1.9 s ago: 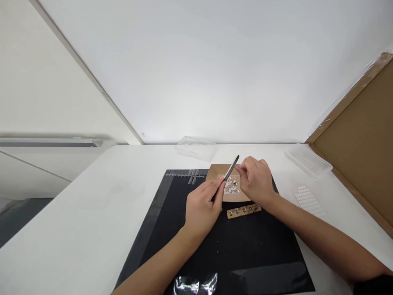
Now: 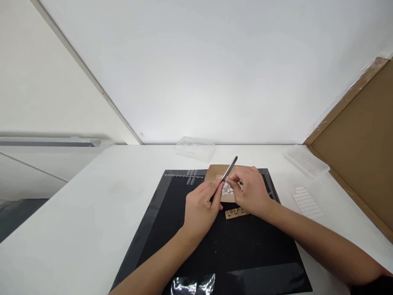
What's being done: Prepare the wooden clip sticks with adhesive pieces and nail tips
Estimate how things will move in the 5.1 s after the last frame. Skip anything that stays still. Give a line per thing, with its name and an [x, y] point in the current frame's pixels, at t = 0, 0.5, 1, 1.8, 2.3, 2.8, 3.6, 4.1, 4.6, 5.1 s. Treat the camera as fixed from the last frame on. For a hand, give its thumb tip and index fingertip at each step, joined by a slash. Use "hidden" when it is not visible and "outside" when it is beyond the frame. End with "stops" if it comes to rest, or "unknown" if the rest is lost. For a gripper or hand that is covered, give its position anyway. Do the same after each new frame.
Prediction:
black nail file: [225, 178] [224, 178] [228, 180] [220, 172] [222, 174] [222, 173] [223, 176] [223, 176] [188, 159] [181, 164]
clear nail tip: [225, 179] [225, 180] [227, 178] [247, 156] [241, 160] [233, 165] [230, 170] [230, 170] [237, 165] [232, 176]
left hand: [221, 184]/[226, 178] [222, 184]/[226, 178] [224, 187]/[229, 182] [217, 181]/[219, 175] [218, 182]/[221, 176] [218, 183]/[221, 177] [221, 185]/[223, 180] [221, 185]/[223, 180] [186, 166]/[184, 162] [175, 166]/[175, 168]
right hand: [229, 173]/[234, 179] [229, 173]/[233, 180] [233, 170]/[236, 179] [249, 152]/[253, 159] [243, 161]/[249, 170] [232, 167]/[239, 173] [233, 172]/[236, 174] [232, 171]/[235, 174] [239, 166]/[245, 170] [235, 177]/[244, 180]

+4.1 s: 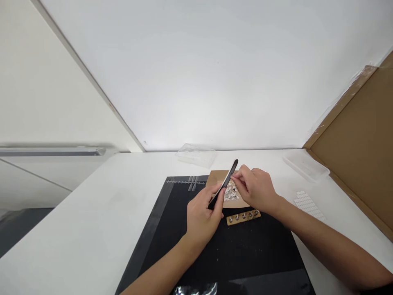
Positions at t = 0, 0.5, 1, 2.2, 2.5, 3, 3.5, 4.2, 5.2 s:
black nail file: [225, 183] [191, 166] [184, 172] [189, 186] stops
clear nail tip: [231, 177] [238, 172] [233, 183] [244, 211] [245, 212] [243, 212] [247, 222] [250, 235] [248, 220]
left hand: [223, 191]/[224, 187] [189, 173]/[186, 169] [178, 174]/[178, 176] [244, 207]/[244, 212] [245, 213]/[243, 217] [245, 217]/[243, 221] [249, 228]/[242, 222] [252, 245]/[245, 233] [250, 226]/[245, 222]
right hand: [234, 178]/[237, 181] [240, 173]/[245, 176] [236, 184]/[245, 187] [248, 211]/[256, 223] [246, 212]/[257, 223] [242, 216]/[243, 208] [241, 232]/[248, 216] [248, 257]/[247, 230] [247, 242]/[247, 218]

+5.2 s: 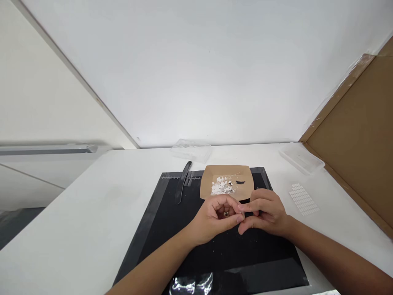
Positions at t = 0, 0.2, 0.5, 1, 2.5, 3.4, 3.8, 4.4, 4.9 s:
clear nail tip: [242, 213] [242, 212] [242, 211] [235, 203] [236, 206] [239, 202] [238, 201] [239, 202] [238, 206]
left hand: [243, 218]/[239, 214] [244, 217]/[242, 212] [242, 215]/[241, 211] [236, 205]/[237, 200] [236, 209]/[236, 205] [236, 206]/[238, 204] [236, 202]/[238, 201] [236, 203]/[238, 202] [236, 206]/[237, 209]
right hand: [240, 234]/[241, 211] [241, 232]/[242, 212] [240, 229]/[239, 208] [238, 207]/[237, 204] [239, 211]/[240, 215] [242, 203]/[241, 204] [241, 202]/[239, 203] [242, 202]/[241, 204] [243, 205]/[242, 210]

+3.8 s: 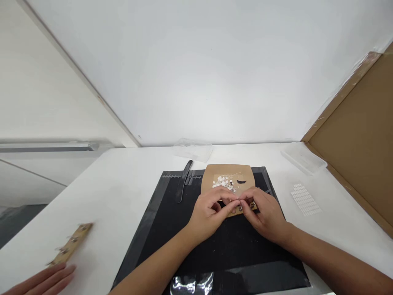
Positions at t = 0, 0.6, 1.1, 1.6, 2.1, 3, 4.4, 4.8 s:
clear nail tip: [239, 201] [240, 201] [240, 206] [240, 211] [241, 213] [238, 207] [233, 210] [229, 210]
left hand: [237, 201]/[239, 201] [237, 203]/[239, 202] [237, 206]/[239, 209] [238, 210]/[239, 217] [239, 214]/[240, 221] [231, 206]/[237, 204] [214, 198]/[222, 200] [213, 191]/[219, 192]
right hand: [242, 202]/[240, 203] [244, 201]/[242, 204] [244, 205]/[243, 209] [246, 209]/[245, 216] [246, 211]/[246, 220] [242, 212]/[241, 214] [233, 217]/[232, 206] [230, 215]/[228, 206]

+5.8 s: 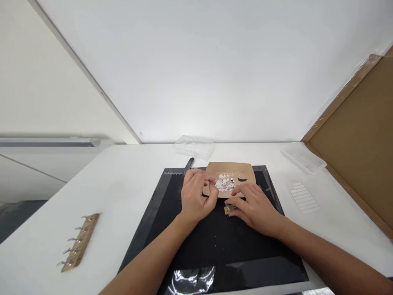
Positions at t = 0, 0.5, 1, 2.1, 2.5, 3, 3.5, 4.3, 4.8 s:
right hand: [230, 211]/[228, 202] [230, 210]/[228, 202] [230, 211]/[229, 203] [230, 210]/[228, 202] [230, 211]/[228, 203] [229, 213]/[228, 203] [229, 213]/[228, 203] [229, 213]/[229, 210] [230, 212]/[229, 213]

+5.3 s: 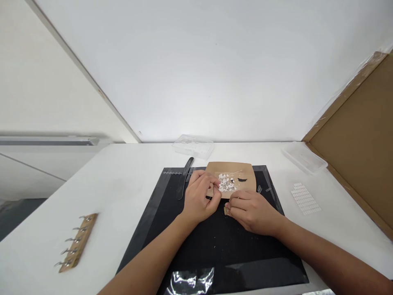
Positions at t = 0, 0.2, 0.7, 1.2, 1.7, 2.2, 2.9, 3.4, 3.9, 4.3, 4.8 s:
clear nail tip: hidden hidden hidden [259, 190] [259, 186] [250, 190] [242, 200] [240, 199] [240, 198] [240, 197] [238, 195]
left hand: [214, 186]/[220, 187] [215, 185]/[220, 187] [216, 183]/[221, 182] [215, 183]/[221, 181] [215, 184]/[221, 184] [227, 191]/[234, 189] [238, 203]/[244, 201] [236, 201]/[243, 197] [237, 198]/[243, 197] [235, 197]/[240, 200] [235, 198]/[237, 200]
right hand: [230, 212]/[230, 215] [230, 211]/[230, 215] [250, 195]/[245, 195] [262, 191]/[259, 187] [260, 186]/[260, 190] [252, 190]/[253, 192] [242, 201]/[245, 203] [243, 200]/[247, 200] [241, 201]/[241, 196] [240, 199]/[239, 196] [243, 195]/[243, 199]

